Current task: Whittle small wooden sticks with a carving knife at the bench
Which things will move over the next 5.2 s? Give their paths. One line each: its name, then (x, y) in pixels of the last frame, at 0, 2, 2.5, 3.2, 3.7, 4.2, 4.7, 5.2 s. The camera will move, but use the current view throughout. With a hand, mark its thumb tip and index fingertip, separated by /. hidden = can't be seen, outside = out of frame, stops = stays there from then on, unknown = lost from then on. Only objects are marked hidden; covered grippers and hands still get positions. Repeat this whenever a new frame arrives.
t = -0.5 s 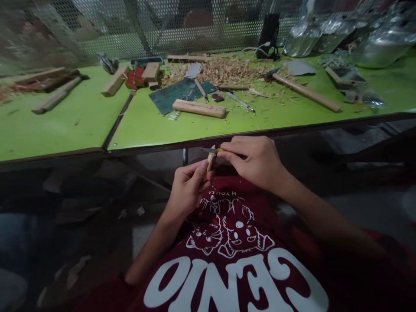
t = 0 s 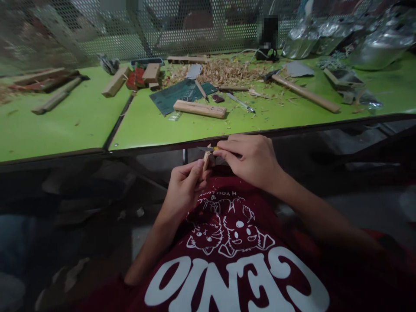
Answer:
small wooden stick: (207, 161) hidden hidden (197, 163) (202, 166) hidden hidden hidden
yellow-handled carving knife: (217, 149) (247, 151) (245, 152) (238, 158) (216, 164) (214, 161) (210, 159) (209, 157)
right hand: (222, 143)/(220, 144) (247, 154)/(243, 160) (246, 155)/(243, 161) (237, 157)/(233, 164) (218, 168)/(211, 166) (214, 165)/(218, 166) (210, 161)/(213, 160) (210, 160)/(213, 159)

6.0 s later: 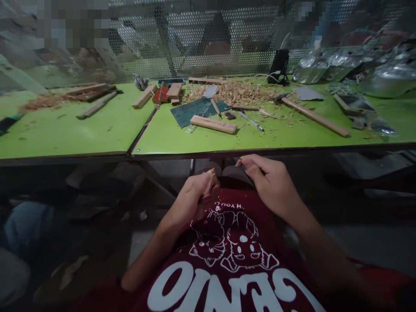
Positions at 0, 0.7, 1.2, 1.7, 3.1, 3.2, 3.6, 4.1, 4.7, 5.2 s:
small wooden stick: (211, 175) (212, 176) (201, 172) (189, 167) (204, 172) (202, 172) (192, 174) (201, 166) stops
yellow-handled carving knife: (239, 163) (225, 173) (220, 171) (288, 94) (215, 160) (214, 158) (224, 112) (216, 160) (215, 159) (218, 157)
left hand: (209, 169)/(211, 194) (219, 177)/(210, 193) (211, 176)/(200, 197) (183, 167)/(184, 193) (213, 173)/(204, 188) (211, 171)/(203, 186) (204, 172)/(189, 193) (204, 165)/(199, 177) (203, 166)/(197, 177) (204, 165)/(201, 173)
right hand: (243, 160)/(237, 169) (226, 173)/(230, 177) (221, 174)/(225, 170) (284, 99)/(278, 114) (214, 140)/(220, 150) (210, 137)/(217, 147) (224, 108)/(227, 114) (208, 147)/(220, 158) (209, 146)/(220, 156) (213, 145)/(221, 156)

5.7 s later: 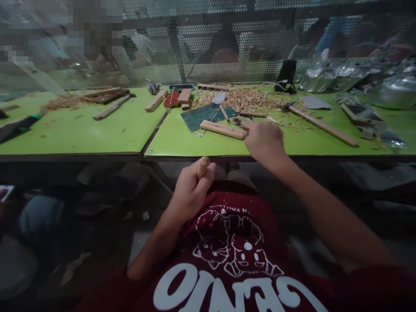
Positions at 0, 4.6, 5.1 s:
yellow-handled carving knife: (242, 125) hidden (276, 196)
left hand: (216, 167)/(204, 184) (195, 189)/(194, 185) (188, 200)/(196, 191)
right hand: (247, 122)/(247, 128) (248, 175)/(249, 175) (273, 198)/(265, 198)

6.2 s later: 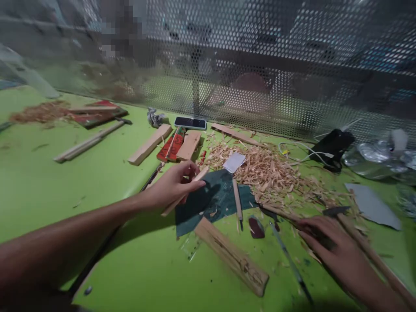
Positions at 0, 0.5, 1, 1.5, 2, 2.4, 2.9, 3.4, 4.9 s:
small wooden stick: (185, 191) (195, 184) (198, 185) (196, 186) (196, 188) (202, 194) (205, 188) (193, 188) hidden
long wooden block with markings: (231, 256) (231, 256) (231, 256) (231, 256) (231, 256) (231, 256) (231, 256) (226, 254) (226, 213)
wooden-handled carving chisel: (238, 203) (238, 203) (238, 203) (240, 200) (252, 195) (251, 200) (251, 203) (266, 242) (266, 242)
left hand: (207, 184)/(198, 178) (209, 167)/(204, 176) (220, 175)/(213, 176) (217, 170)/(210, 181) (216, 174)/(212, 182) (212, 190)/(216, 177) (212, 182)/(214, 163) (204, 176)/(212, 170) (225, 231)/(239, 206)
right hand: (304, 230)/(299, 225) (290, 225)/(289, 226) (240, 216)/(241, 219) (240, 217)/(236, 214) (257, 205)/(255, 201) (254, 207)/(252, 196) (254, 207)/(251, 198) (226, 277)/(219, 240) (244, 222)/(237, 197)

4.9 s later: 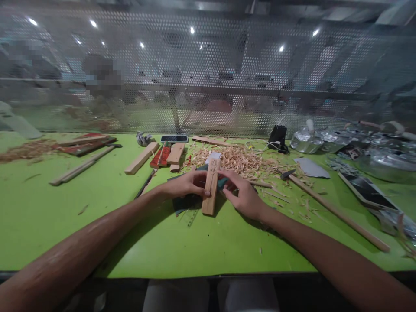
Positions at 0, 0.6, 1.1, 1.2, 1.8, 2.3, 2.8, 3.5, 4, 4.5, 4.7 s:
yellow-handled carving knife: hidden hidden hidden hidden (251, 208) (251, 208) (250, 170) (259, 164) (252, 180) (236, 198) (239, 200)
long wooden block with markings: (211, 186) (208, 186) (205, 185) (205, 185) (202, 178) (203, 176) (206, 177) stops
left hand: (211, 196)/(219, 181) (213, 188)/(219, 181) (212, 185)/(210, 189) (212, 182)/(209, 188) (211, 176)/(205, 177) (213, 181)/(208, 180) (214, 184)/(209, 181) (209, 175)/(206, 171) (209, 176)/(204, 173) stops
right hand: (224, 189)/(215, 171) (225, 191)/(215, 176) (226, 193)/(213, 178) (226, 193)/(212, 179) (241, 175)/(236, 170) (237, 188)/(235, 183) (248, 161)/(243, 150) (254, 157)/(252, 157) (245, 167)/(243, 162) (232, 180)/(232, 182) (231, 184)/(234, 185)

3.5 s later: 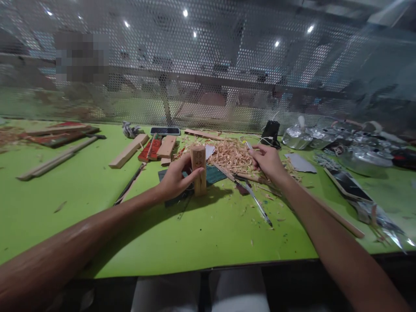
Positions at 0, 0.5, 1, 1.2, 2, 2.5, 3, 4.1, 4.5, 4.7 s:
yellow-handled carving knife: (254, 158) (246, 174) (230, 191) (233, 193) (221, 168) (206, 163) (205, 166) (193, 195) (188, 207) (192, 213)
long wooden block with markings: (198, 170) (200, 171) (200, 171) (200, 171) (202, 172) (202, 172) (202, 172) (202, 187) (203, 185) (201, 190)
long wooden-handled hammer: (328, 209) (328, 209) (328, 209) (328, 209) (328, 209) (328, 209) (328, 209) (328, 209) (328, 209) (316, 199)
right hand: (248, 151)/(246, 151) (239, 161)/(237, 156) (226, 174)/(226, 176) (224, 178)/(227, 179) (223, 166)/(216, 151) (226, 170)/(216, 156) (225, 171)/(212, 162) (208, 168)/(201, 162) (295, 159)/(293, 159) (303, 188)/(306, 184)

